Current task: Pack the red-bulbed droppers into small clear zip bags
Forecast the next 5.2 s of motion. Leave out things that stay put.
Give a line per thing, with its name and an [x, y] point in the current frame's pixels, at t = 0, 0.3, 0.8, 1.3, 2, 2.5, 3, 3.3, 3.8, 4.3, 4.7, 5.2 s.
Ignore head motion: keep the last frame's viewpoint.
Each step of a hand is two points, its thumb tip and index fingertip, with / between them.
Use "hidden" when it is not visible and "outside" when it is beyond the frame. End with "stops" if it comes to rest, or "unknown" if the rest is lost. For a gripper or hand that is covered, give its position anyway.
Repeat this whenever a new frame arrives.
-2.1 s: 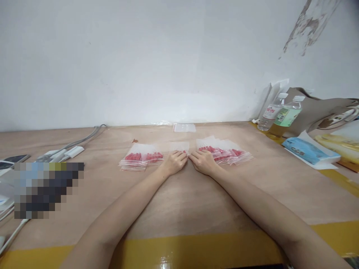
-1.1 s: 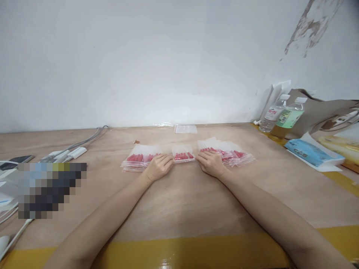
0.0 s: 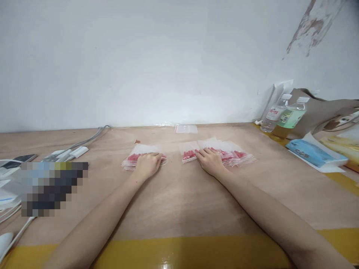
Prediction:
clear zip bag of red droppers: [190, 152] [202, 150] [204, 149] [204, 149] hidden hidden hidden hidden hidden hidden hidden hidden
clear zip bag of red droppers: [156, 155] [172, 154] [180, 155] [179, 155] [179, 153] [181, 153] [182, 154] [199, 151] [199, 152] hidden hidden hidden
clear zip bag of red droppers: [137, 154] [137, 154] [137, 154] [137, 154] [137, 154] [137, 154] [137, 154] [143, 155] [160, 155] [175, 153] stops
left hand: [163, 158]/[163, 160] [177, 160]/[182, 156] [175, 166]/[178, 163] [185, 164]/[187, 163] [186, 161]/[187, 162] [172, 162]/[173, 163] [170, 165]/[171, 157] [148, 167]/[148, 152] [171, 162]/[171, 156] [177, 163]/[178, 157] [175, 161]/[178, 159] [173, 163]/[175, 163]
right hand: [200, 155]/[197, 154] [211, 152]/[209, 153] [193, 160]/[193, 163] [190, 160]/[190, 163] [191, 159]/[189, 160] [196, 159]/[193, 160] [196, 156]/[193, 158] [210, 151]/[206, 154] [190, 165]/[191, 160] [185, 160]/[186, 161] [185, 159]/[182, 159] [187, 158]/[184, 159]

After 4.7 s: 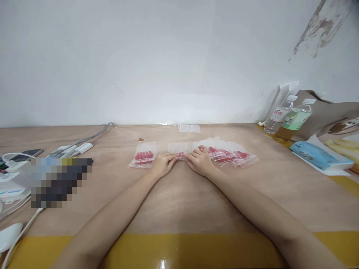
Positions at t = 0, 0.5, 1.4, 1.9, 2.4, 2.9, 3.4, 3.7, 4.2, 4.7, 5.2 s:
clear zip bag of red droppers: [178, 152] [178, 153] [179, 152] [180, 152] [183, 150] [188, 151] [194, 149] hidden hidden hidden hidden
clear zip bag of red droppers: [145, 152] [145, 152] [145, 152] [145, 152] [145, 152] [150, 151] [173, 152] [172, 152] [171, 153] [172, 152] [174, 152]
left hand: [178, 159]/[180, 157] [175, 161]/[177, 161] [185, 158]/[184, 161] [175, 160]/[175, 161] [170, 159]/[170, 151] [159, 155]/[161, 153] [177, 162]/[178, 152] [171, 161]/[174, 158] [172, 163]/[174, 159] [179, 160]/[181, 159] [174, 160]/[174, 161]
right hand: [188, 158]/[185, 157] [189, 157]/[187, 158] [189, 157]/[189, 159] [193, 156]/[193, 159] [196, 154]/[195, 156] [194, 154]/[189, 155] [186, 161]/[186, 159] [182, 161]/[183, 159] [184, 158]/[182, 159] [182, 158]/[183, 159] [187, 157]/[187, 159]

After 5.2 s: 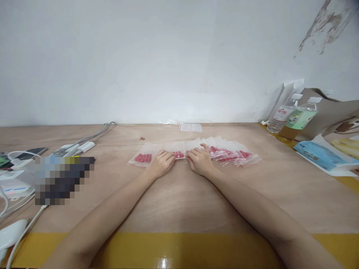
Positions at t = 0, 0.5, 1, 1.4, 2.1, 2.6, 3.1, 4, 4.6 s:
clear zip bag of red droppers: [176, 151] [176, 151] [198, 150] hidden hidden hidden hidden hidden hidden
clear zip bag of red droppers: [144, 155] [144, 155] [148, 154] [174, 154] [173, 153] [173, 152] [173, 152] [173, 152] [177, 151]
left hand: [175, 159]/[175, 160] [169, 159]/[164, 162] [154, 157]/[151, 151] [169, 154]/[169, 148] [178, 163]/[179, 162] [178, 160]/[177, 162] [164, 160]/[165, 160] [162, 159]/[161, 160] [183, 161]/[181, 149]
right hand: [188, 156]/[188, 158] [190, 154]/[188, 157] [225, 148]/[222, 150] [188, 162]/[188, 161] [184, 159]/[183, 161] [184, 159]/[184, 161] [186, 158]/[184, 160] [186, 160]/[184, 161] [198, 163]/[195, 156]

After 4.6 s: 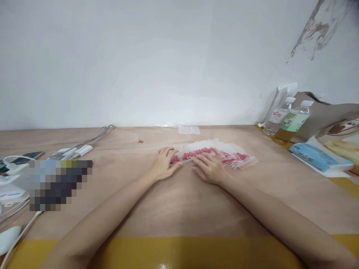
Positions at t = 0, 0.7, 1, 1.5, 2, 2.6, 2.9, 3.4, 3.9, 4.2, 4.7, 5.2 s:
clear zip bag of red droppers: [174, 155] [158, 155] [137, 156] [117, 155] stops
bunch of zip bags with droppers: [192, 152] [183, 152] [162, 153] [140, 154] stops
clear zip bag of red droppers: hidden hidden [200, 152] [176, 153] [163, 157] [159, 157] stops
clear zip bag of red droppers: hidden hidden hidden [198, 153] [195, 151] [184, 153] [185, 154] [186, 153] [185, 154] [185, 154] [185, 155] [164, 146]
left hand: [181, 164]/[179, 152] [191, 159]/[193, 154] [171, 163]/[171, 155] [184, 157]/[186, 149] [182, 160]/[178, 151] [181, 163]/[182, 163] [180, 163]/[181, 164] [180, 161]/[180, 162] [178, 161]/[179, 161] [178, 162]/[178, 163] [177, 161]/[179, 161] [155, 153]/[158, 150]
right hand: [196, 166]/[193, 158] [217, 157]/[213, 152] [207, 158]/[203, 158] [185, 162]/[183, 152] [195, 162]/[189, 154] [199, 158]/[197, 160] [199, 158]/[199, 160] [199, 158]/[199, 161] [182, 160]/[181, 161] [194, 159]/[193, 163] [197, 163]/[203, 162] [212, 161]/[207, 158]

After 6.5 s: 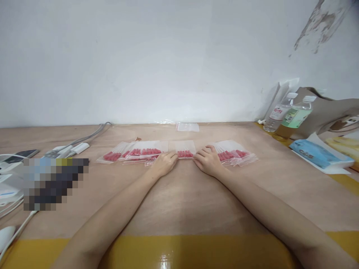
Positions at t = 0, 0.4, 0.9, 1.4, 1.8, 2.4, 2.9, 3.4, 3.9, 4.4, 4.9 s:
clear zip bag of red droppers: [185, 151] [184, 151] [186, 152] [187, 154] [173, 142] [154, 149] stops
clear zip bag of red droppers: [224, 152] [224, 152] [224, 152] [224, 152] [222, 152] [186, 152] [187, 149] [187, 150] [187, 152] stops
left hand: [178, 158]/[178, 159] [176, 158]/[178, 159] [178, 160]/[178, 160] [180, 161]/[183, 155] [160, 148]/[168, 143] [174, 165]/[179, 157] [185, 162]/[188, 158] [185, 162]/[186, 158] [178, 161]/[181, 161] stops
right hand: [194, 158]/[194, 158] [179, 157]/[179, 159] [198, 156]/[199, 159] [199, 162]/[201, 161] [218, 164]/[219, 155] [186, 162]/[185, 150] [201, 157]/[195, 157] [201, 155]/[196, 155] [199, 159]/[197, 157] [182, 160]/[181, 161] [192, 159]/[192, 163]

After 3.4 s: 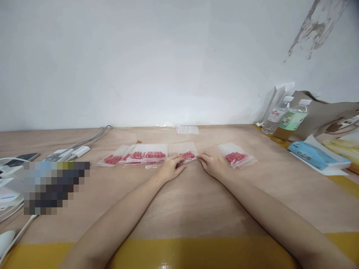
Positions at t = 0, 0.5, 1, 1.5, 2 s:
left hand: [185, 165]/[186, 160] [179, 164]/[181, 164] [180, 164]/[180, 164] stops
right hand: [201, 158]/[196, 158] [199, 162]/[197, 160] [182, 163]/[181, 164] [192, 162]/[192, 166] [200, 161]/[205, 164]

